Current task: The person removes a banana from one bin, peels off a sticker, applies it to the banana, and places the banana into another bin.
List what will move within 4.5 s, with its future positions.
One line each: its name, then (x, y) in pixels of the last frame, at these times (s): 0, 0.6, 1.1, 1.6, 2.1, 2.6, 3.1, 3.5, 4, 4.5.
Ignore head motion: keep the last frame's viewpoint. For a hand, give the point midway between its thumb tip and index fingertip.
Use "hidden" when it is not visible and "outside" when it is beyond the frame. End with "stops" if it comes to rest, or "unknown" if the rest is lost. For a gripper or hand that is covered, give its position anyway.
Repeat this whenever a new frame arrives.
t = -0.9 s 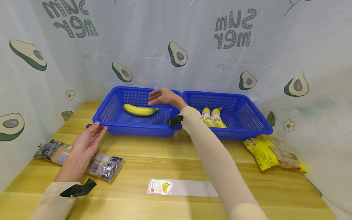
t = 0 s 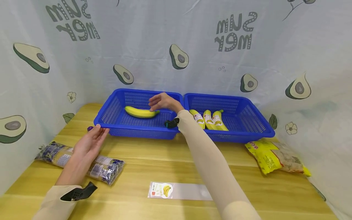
yellow banana: (142, 113) (142, 113) (141, 113) (142, 115) (143, 115) (142, 113) (141, 109) (139, 108) (146, 108) (154, 107)
left hand: (106, 124) (105, 125) (105, 124) (106, 124) (105, 125) (104, 126) (104, 126) (104, 126) (109, 128) (117, 132)
right hand: (155, 105) (151, 108) (150, 111) (151, 115) (151, 113) (151, 112) (151, 108) (151, 107) (159, 106) (168, 106)

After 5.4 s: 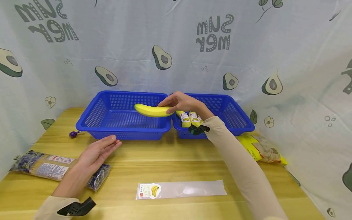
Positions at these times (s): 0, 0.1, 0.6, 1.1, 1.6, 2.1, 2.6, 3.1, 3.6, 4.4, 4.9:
yellow banana: (155, 111) (156, 112) (157, 116) (160, 122) (163, 128) (163, 136) (165, 143) (166, 150) (166, 156) (168, 159) (169, 159)
left hand: (119, 138) (121, 138) (131, 137) (140, 136) (146, 137) (150, 137) (152, 140) (152, 145) (153, 152) (155, 154) (157, 156)
right hand: (168, 110) (169, 110) (172, 115) (175, 120) (178, 128) (179, 135) (181, 141) (185, 149) (189, 152) stops

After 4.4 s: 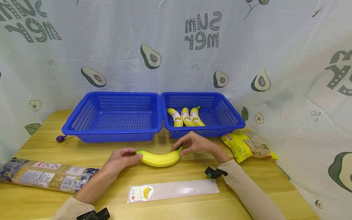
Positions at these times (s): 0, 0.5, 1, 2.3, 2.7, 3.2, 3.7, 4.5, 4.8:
banana label sticker: (141, 193) (141, 193) (141, 193) (141, 193) (145, 195) (149, 194) (154, 187) (161, 170) (164, 164)
white sticker backing strip: (173, 190) (173, 190) (173, 190) (173, 190) (175, 191) (180, 190) (181, 180) (184, 167) (185, 162)
left hand: (146, 154) (149, 156) (147, 156) (150, 195) (150, 197) (160, 193) (167, 184) (171, 166) (164, 162)
right hand: (182, 153) (182, 153) (181, 152) (182, 149) (181, 149) (180, 151) (176, 154) (175, 168) (177, 164)

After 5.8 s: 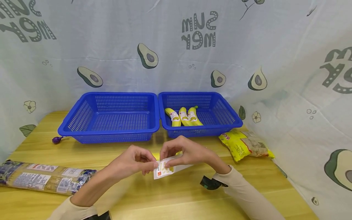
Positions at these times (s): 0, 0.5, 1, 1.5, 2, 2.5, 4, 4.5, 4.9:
banana label sticker: (164, 169) (164, 172) (168, 171) (169, 172) (169, 172) (168, 173) (161, 158) stops
white sticker backing strip: (184, 166) (183, 167) (184, 167) (188, 169) (188, 171) (189, 174) stops
left hand: (162, 168) (164, 171) (164, 172) (166, 178) (165, 182) (162, 185) (157, 157) (157, 159) (159, 162)
right hand: (170, 166) (170, 168) (173, 168) (174, 168) (175, 167) (174, 166) (171, 154) stops

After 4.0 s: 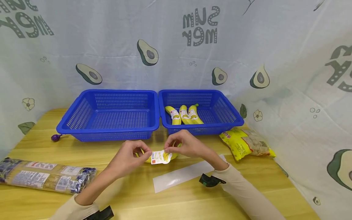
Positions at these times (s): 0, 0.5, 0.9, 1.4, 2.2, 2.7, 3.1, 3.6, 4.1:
yellow banana: (158, 157) (158, 157) (158, 157) (158, 157) (158, 157) (158, 158) (161, 162) (164, 164) (166, 165)
banana label sticker: (161, 157) (161, 156) (160, 157) (160, 157) (159, 158) (160, 158) (161, 163) stops
right hand: (171, 153) (170, 152) (170, 152) (169, 152) (165, 158) (169, 158) (169, 162) (166, 160) (167, 155)

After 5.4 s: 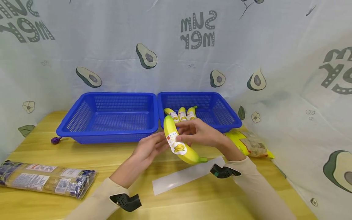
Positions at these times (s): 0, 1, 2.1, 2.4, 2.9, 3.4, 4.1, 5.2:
yellow banana: (179, 147) (188, 115) (192, 109) (194, 111) (198, 111) (201, 115) stops
banana label sticker: (177, 144) (185, 111) (190, 104) (191, 106) (196, 108) (199, 111) (199, 115) (202, 116)
left hand: (172, 135) (171, 127) stops
right hand: (181, 133) (193, 102) (198, 100) (200, 103) (205, 106) (208, 110) (210, 113) unknown

